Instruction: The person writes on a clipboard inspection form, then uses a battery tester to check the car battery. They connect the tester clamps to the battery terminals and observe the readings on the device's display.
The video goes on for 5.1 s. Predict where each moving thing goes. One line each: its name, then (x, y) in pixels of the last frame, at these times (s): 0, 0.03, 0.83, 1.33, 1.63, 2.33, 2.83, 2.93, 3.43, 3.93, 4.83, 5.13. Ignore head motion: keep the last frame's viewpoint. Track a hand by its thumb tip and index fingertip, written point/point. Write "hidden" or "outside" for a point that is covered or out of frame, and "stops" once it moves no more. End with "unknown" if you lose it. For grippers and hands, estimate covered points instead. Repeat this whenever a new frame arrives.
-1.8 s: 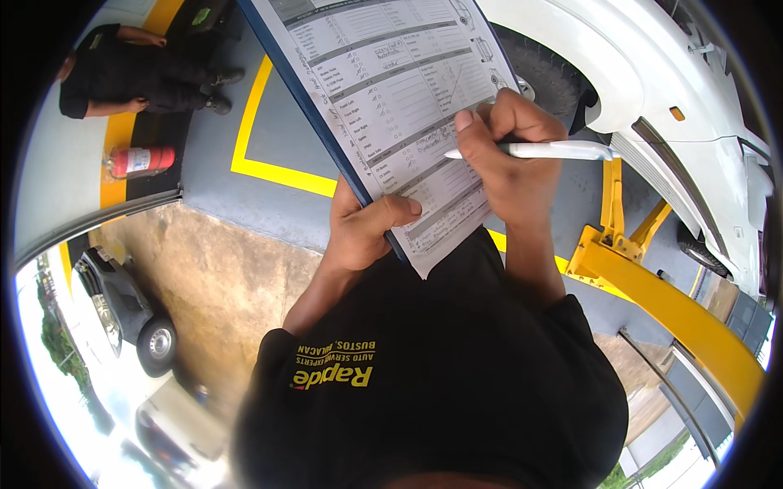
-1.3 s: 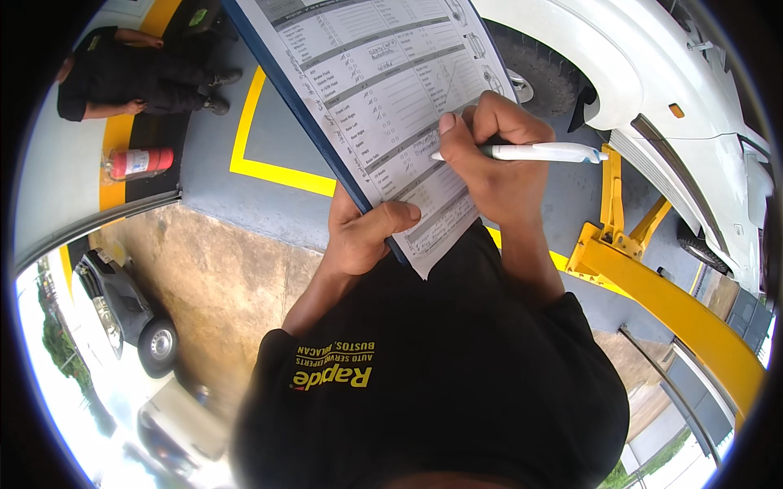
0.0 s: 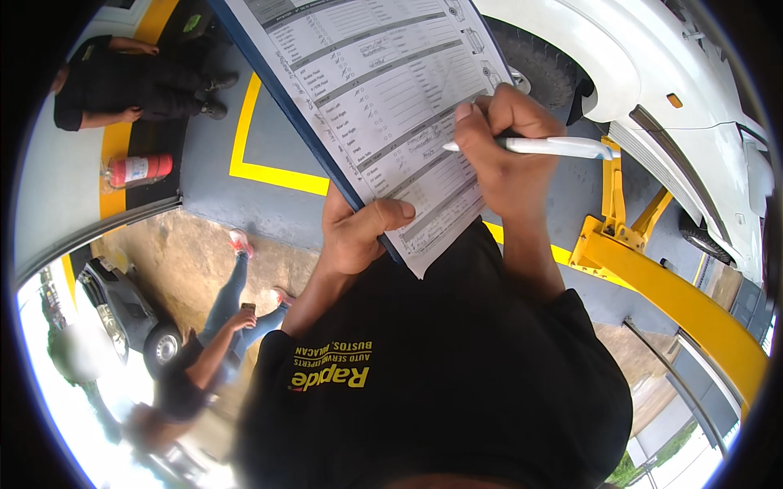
blue clipboard with inspection form: (373, 83) (373, 83) (373, 91) (378, 91) (377, 88) (399, 87) (391, 76) (399, 63) (405, 80) (380, 85) (376, 94) (371, 95)
white pen with blue accent: (533, 147) (536, 145) (535, 156) (536, 159) (539, 159) (535, 161) (479, 191) (463, 199) (437, 218) (439, 204) (432, 199) (428, 215)
left hand: (399, 218)/(400, 145) (399, 219)/(399, 146) (400, 228)/(398, 153) (402, 232)/(401, 156) (401, 230)/(403, 153) (386, 168)/(393, 125) (360, 172)/(372, 125) (353, 177)/(374, 122) (341, 195)/(378, 131) (329, 197)/(375, 127) (327, 208)/(378, 136) (323, 212)/(372, 138)
right hand: (455, 113)/(491, 142) (455, 114)/(490, 142) (459, 127)/(489, 156) (465, 125)/(494, 156) (467, 121)/(499, 155) (456, 103)/(487, 140) (402, 154)/(427, 171) (389, 162)/(415, 166) (390, 166)/(407, 168) (380, 152)/(405, 190) (377, 138)/(401, 172) (366, 158)/(393, 195)

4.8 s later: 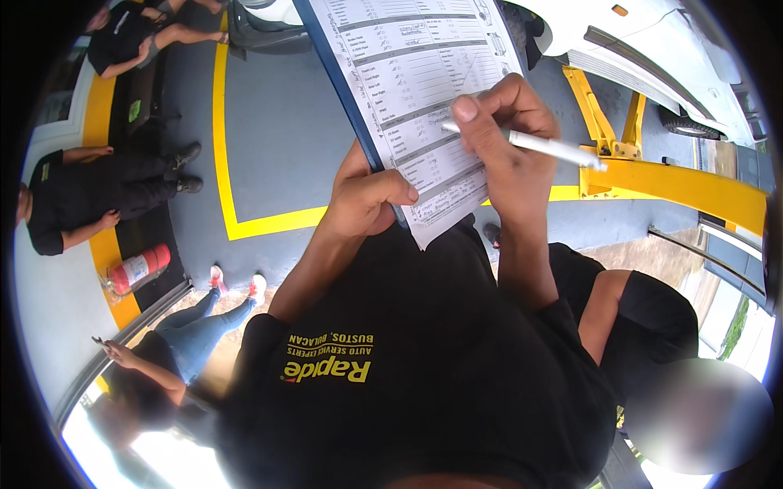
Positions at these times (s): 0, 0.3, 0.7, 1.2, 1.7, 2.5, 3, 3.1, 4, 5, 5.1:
blue clipboard with inspection form: (414, 68) (411, 70) (411, 76) (417, 78) (409, 79) (411, 71) (414, 78) (436, 76) (414, 57) (418, 50) (424, 45)
white pen with blue accent: (526, 142) (524, 159) (522, 171) (523, 178) (522, 173) (523, 168) (577, 152) (620, 149) (554, 144) (582, 58) (582, 50)
left hand: (403, 197)/(423, 111) (401, 203)/(420, 114) (399, 210)/(418, 120) (402, 211)/(421, 123) (396, 215)/(414, 122) (391, 205)/(413, 115) (371, 207)/(393, 125) (382, 192)/(395, 116) (369, 125)/(368, 106) (388, 115)/(396, 95) (397, 111)/(402, 93)
right hand: (453, 99)/(482, 129) (442, 125)/(479, 154) (443, 137)/(478, 168) (444, 142)/(480, 171) (449, 145)/(488, 176) (443, 142)/(483, 168) (553, 121)/(556, 137) (610, 101)/(600, 113) (541, 83)/(520, 87) (513, 25)/(526, 20) (516, 16)/(528, 11)

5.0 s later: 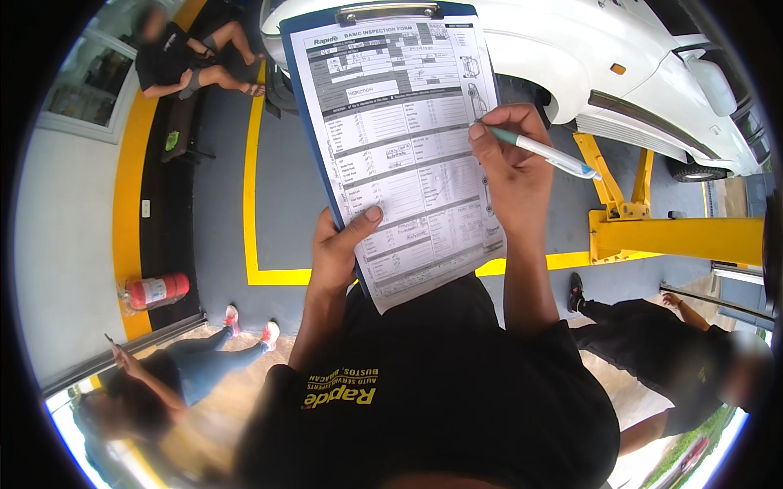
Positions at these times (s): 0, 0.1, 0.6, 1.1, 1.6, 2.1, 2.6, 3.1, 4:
blue clipboard with inspection form: (401, 153) (406, 148) (326, 147) (272, 150) (303, 90) (349, 76) (321, 69) (314, 65) (315, 64)
white pen with blue accent: (538, 149) (540, 141) (498, 151) (379, 125) (417, 98) (434, 41) (417, 28) (412, 31) (418, 33)
left hand: (373, 211)/(385, 191) (380, 209)/(389, 189) (312, 241)/(301, 208) (270, 233)/(258, 212) (271, 145)/(279, 129) (331, 101)/(341, 92) (318, 100)/(328, 90) (315, 100)/(325, 88) (315, 97)/(324, 85)
right hand: (475, 128)/(488, 120) (478, 118)/(490, 110) (468, 126)/(457, 128) (346, 103)/(336, 121) (393, 52)/(387, 73) (369, 26)/(388, 23) (361, 25)/(385, 39) (355, 27)/(379, 41) (362, 27)/(382, 41)

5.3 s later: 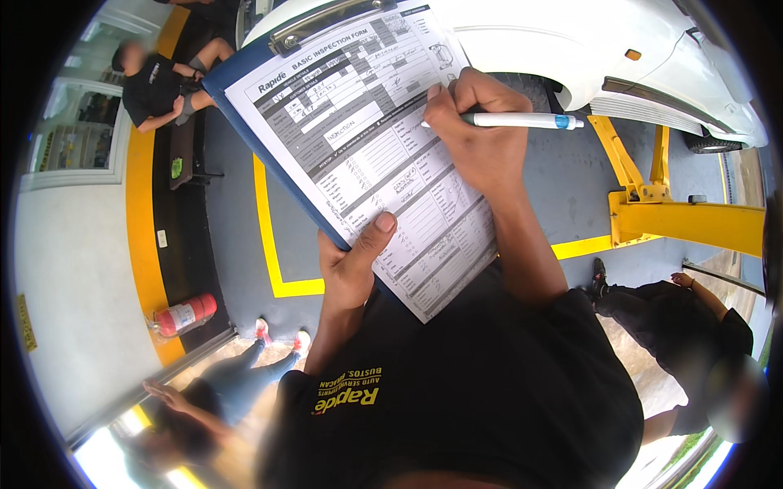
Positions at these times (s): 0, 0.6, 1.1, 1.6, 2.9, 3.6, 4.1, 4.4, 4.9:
blue clipboard with inspection form: (369, 156) (371, 156) (383, 155) (378, 157) (391, 162) (399, 157) (400, 163) (399, 149) (362, 170)
white pen with blue accent: (505, 120) (508, 125) (518, 104) (513, 113) (513, 143) (552, 142) (545, 132) (541, 118) (497, 84)
left hand: (385, 217)/(379, 183) (386, 220)/(379, 184) (382, 211)/(385, 182) (384, 217)/(388, 187) (382, 216)/(378, 186) (383, 217)/(379, 184) (364, 236)/(359, 197) (405, 250)/(384, 212) (395, 261)/(356, 233)
right hand: (430, 95)/(467, 122) (434, 97)/(466, 126) (439, 75)/(463, 95) (434, 87)/(469, 116) (440, 107)/(463, 100) (517, 95)/(512, 88) (499, 95)/(484, 106) (483, 89)/(476, 91) (473, 71)/(463, 80)

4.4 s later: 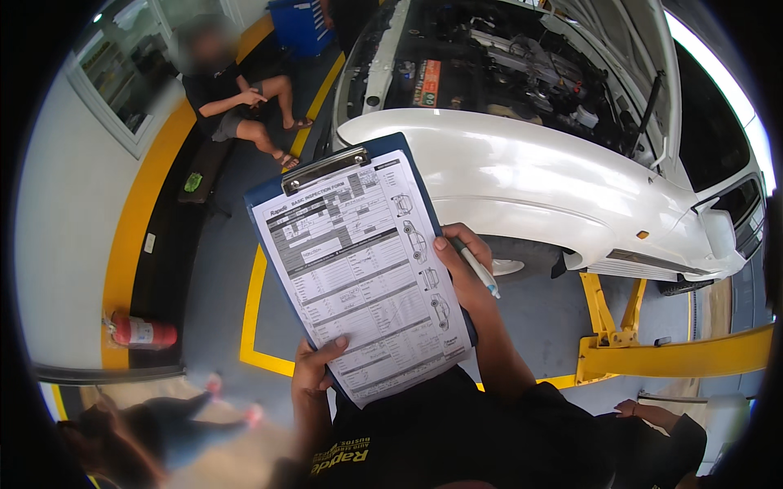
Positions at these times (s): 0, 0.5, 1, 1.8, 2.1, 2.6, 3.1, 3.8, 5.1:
blue clipboard with inspection form: (361, 269) (331, 275) (304, 307) (315, 147) (318, 105) (328, 66) (347, 36) (366, 12) outside
white pen with blue accent: (478, 269) (459, 233) (358, 236) hidden hidden hidden hidden hidden hidden
left hand: (342, 345)/(338, 312) (333, 351)/(313, 320) (298, 304)/(304, 280) (274, 150)/(278, 144) (281, 111)/(282, 111) (310, 72)/(311, 77) (336, 37)/(337, 40) (357, 11)/(355, 13) outside
right hand: (437, 239)/(433, 239) (442, 220)/(434, 224) (371, 249)/(385, 252) (350, 136)/(347, 135) (371, 119)/(368, 126) (361, 98)/(360, 103) (370, 62)/(371, 65) (379, 30)/(380, 34) outside

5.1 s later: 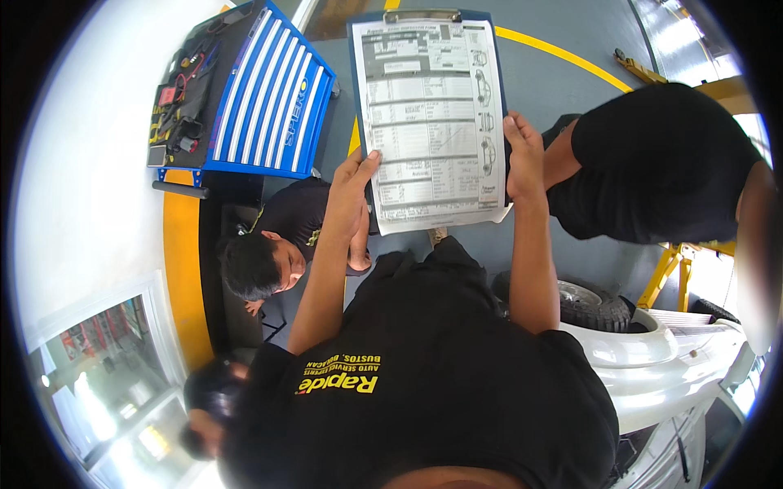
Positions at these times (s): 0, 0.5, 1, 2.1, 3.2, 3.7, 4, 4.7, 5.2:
blue clipboard with inspection form: (431, 122) (377, 61) (321, 17) (262, 45) (230, 45) (230, 45) hidden hidden hidden
white pen with blue accent: hidden hidden (211, 122) hidden hidden (347, 332) (412, 292) (376, 385) (364, 446)
red and black battery tester with clamp leads: (168, 95) (168, 95) (168, 95) (127, 110) (219, 225) (359, 339) (394, 298) (362, 368) (352, 434)
left hand: (372, 150)/(389, 148) (331, 105)/(335, 100) (215, 109)/(218, 109) (133, 94)/(130, 122) unknown
right hand: (506, 118)/(493, 115) (425, 52)/(427, 42) outside (274, 24)/(273, 12) (260, 166)/(256, 168) (310, 217)/(308, 229) (346, 275)/(355, 288) (339, 367)/(346, 382) (316, 430)/(314, 444)

